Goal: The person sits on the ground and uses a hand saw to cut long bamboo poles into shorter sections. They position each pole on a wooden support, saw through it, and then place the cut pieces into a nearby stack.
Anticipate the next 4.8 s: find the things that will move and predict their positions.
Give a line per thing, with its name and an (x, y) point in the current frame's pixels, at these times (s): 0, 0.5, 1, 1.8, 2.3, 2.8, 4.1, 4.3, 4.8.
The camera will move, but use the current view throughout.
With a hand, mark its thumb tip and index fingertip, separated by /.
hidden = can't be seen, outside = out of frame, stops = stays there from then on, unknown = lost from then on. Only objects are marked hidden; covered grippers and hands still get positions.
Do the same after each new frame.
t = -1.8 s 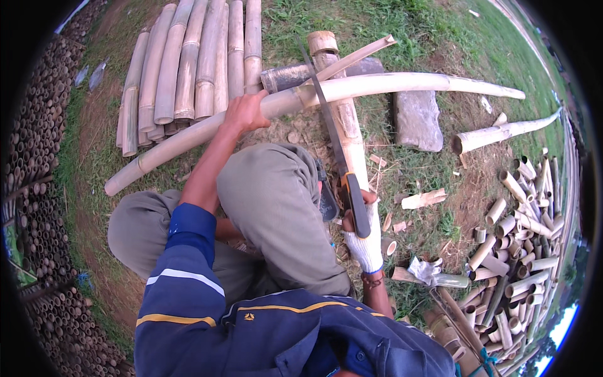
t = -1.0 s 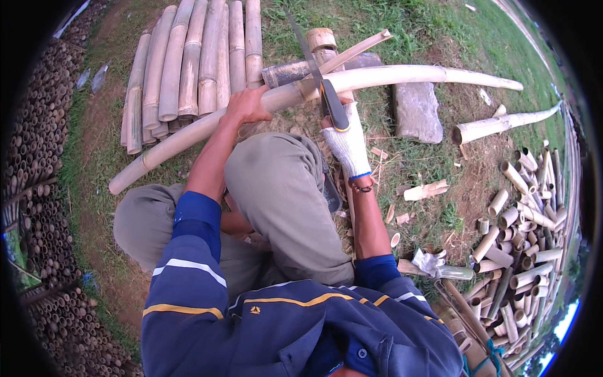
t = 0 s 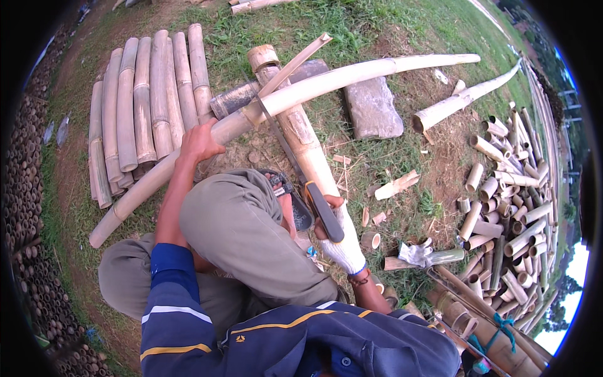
hand saw with black and orange handle: (301, 177) (312, 218) (291, 171) (309, 213) (317, 225) (284, 148) (306, 193) (301, 182) (318, 214)
right hand: (316, 226)/(320, 202) (319, 251)/(325, 226) (297, 218)/(304, 192) (314, 245)/(320, 221) (318, 257)/(324, 234) (291, 193)/(298, 168) (319, 237)/(323, 209) (312, 223)/(317, 198) (327, 255)/(331, 234)

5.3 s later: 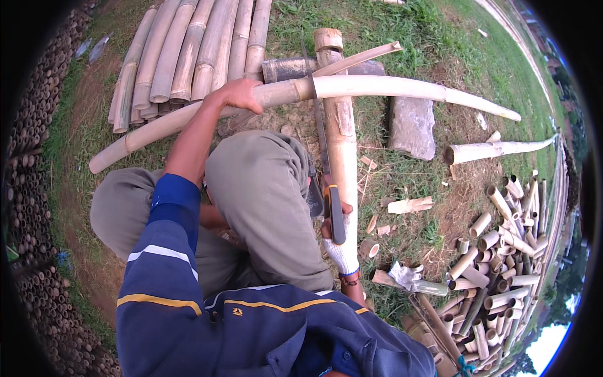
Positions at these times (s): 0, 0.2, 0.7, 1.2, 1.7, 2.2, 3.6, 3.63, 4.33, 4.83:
hand saw with black and orange handle: (328, 177) (331, 183) (334, 209) (326, 153) (320, 102) (325, 91) (324, 153) (325, 171) (331, 210) (325, 175)
left hand: (259, 112)/(263, 93) (258, 113)/(262, 95) (258, 114)/(262, 95) (258, 113)/(262, 95) (262, 114)/(267, 93) (265, 116)/(269, 94) (259, 125)/(262, 100) (258, 126)/(260, 102) (261, 121)/(264, 98) (257, 120)/(259, 98)
right hand: (322, 223)/(336, 200) (326, 223)/(338, 200) (329, 249)/(341, 226) (325, 200)/(335, 177) (319, 146)/(332, 125) (320, 133)/(330, 116) (321, 197)/(334, 173) (322, 218)/(334, 194) (325, 244)/(332, 229) (319, 217)/(329, 197)

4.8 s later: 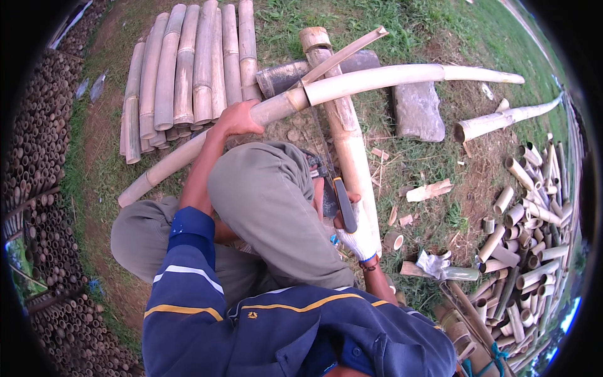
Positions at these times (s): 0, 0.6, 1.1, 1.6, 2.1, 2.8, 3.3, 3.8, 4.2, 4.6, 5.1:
hand saw with black and orange handle: (334, 173) (334, 175) (318, 120) (319, 116) (354, 160) (429, 187) (414, 188) (417, 192) (440, 202) (435, 192) (448, 185)
long bamboo pole: (335, 87) (336, 86) (338, 87) (354, 89) (405, 77) (405, 77) (385, 79) (330, 91) (312, 99) stops
short bamboo section: hidden hidden hidden hidden (217, 152) (297, 140) stops
thin split bamboo strip: (343, 54) (343, 54) (343, 54) (320, 43) (305, 55) stops
left hand: (260, 131)/(259, 109) (259, 131)/(259, 110) (262, 131)/(262, 111) (268, 133)/(268, 109) (270, 146)/(262, 125) (300, 118)/(298, 83) (276, 124)/(277, 94) (140, 185)/(138, 162) (136, 163)/(137, 147) (275, 119)/(284, 91) (237, 132)/(246, 103)
right hand: (335, 216)/(342, 195) (335, 211)/(341, 192) (319, 160)/(325, 140) (324, 155)/(328, 139) (363, 222)/(372, 201) (408, 226)/(426, 221) (403, 230)/(417, 222) (412, 232)/(421, 227) (425, 242)/(438, 236) (419, 240)/(432, 234) (420, 240)/(439, 234)

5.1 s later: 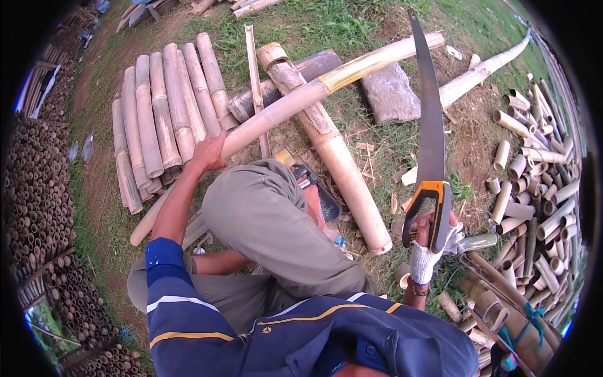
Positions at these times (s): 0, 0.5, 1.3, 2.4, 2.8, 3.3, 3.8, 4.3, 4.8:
hand saw with black and orange handle: (432, 156) (334, 129) (337, 121) (353, 138) (335, 107) (359, 155) (368, 173) (363, 166) (330, 105)
long bamboo pole: (273, 115) (249, 129) (264, 122) (259, 120) (258, 123) stops
left hand: (223, 164)/(224, 135) (293, 122)/(278, 89) (295, 115)/(286, 93) (290, 115)/(281, 98) stops
right hand: (420, 218)/(437, 207) (344, 177)/(350, 163) (352, 163)/(355, 146) (369, 186)/(374, 166) (349, 148)/(351, 124) (371, 197)/(373, 180) (382, 218)/(385, 201) (380, 200)/(377, 187) (347, 150)/(348, 125)

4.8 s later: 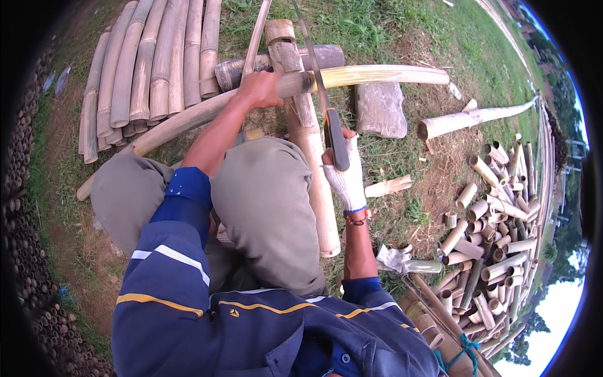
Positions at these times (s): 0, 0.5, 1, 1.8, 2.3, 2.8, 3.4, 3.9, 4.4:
hand saw with black and orange handle: (326, 104) (324, 78) (326, 91) (329, 130) (324, 88) (327, 85) (325, 78) (328, 109) (337, 163)
right hand: (327, 153)/(337, 129) (326, 120)/(334, 101) (328, 139)/(338, 120) (330, 180)/(339, 160) (325, 138)/(333, 116) (329, 129)/(339, 109) (329, 122)/(336, 101) (331, 157)/(340, 137) (338, 208)/(346, 193)

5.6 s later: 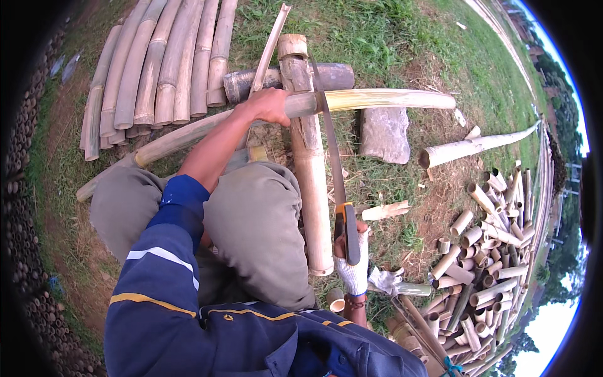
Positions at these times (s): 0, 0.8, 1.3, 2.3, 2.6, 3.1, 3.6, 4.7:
hand saw with black and orange handle: (340, 188) (348, 179) (332, 116) (339, 105) (342, 146) (338, 103) (338, 116) (338, 123)
right hand: (337, 239)/(347, 218) (347, 240)/(361, 232) (335, 160)/(348, 141) (345, 149)/(359, 121) (342, 194)/(358, 164) (337, 143)/(350, 114) (340, 160)/(355, 130) (340, 172)/(351, 147)

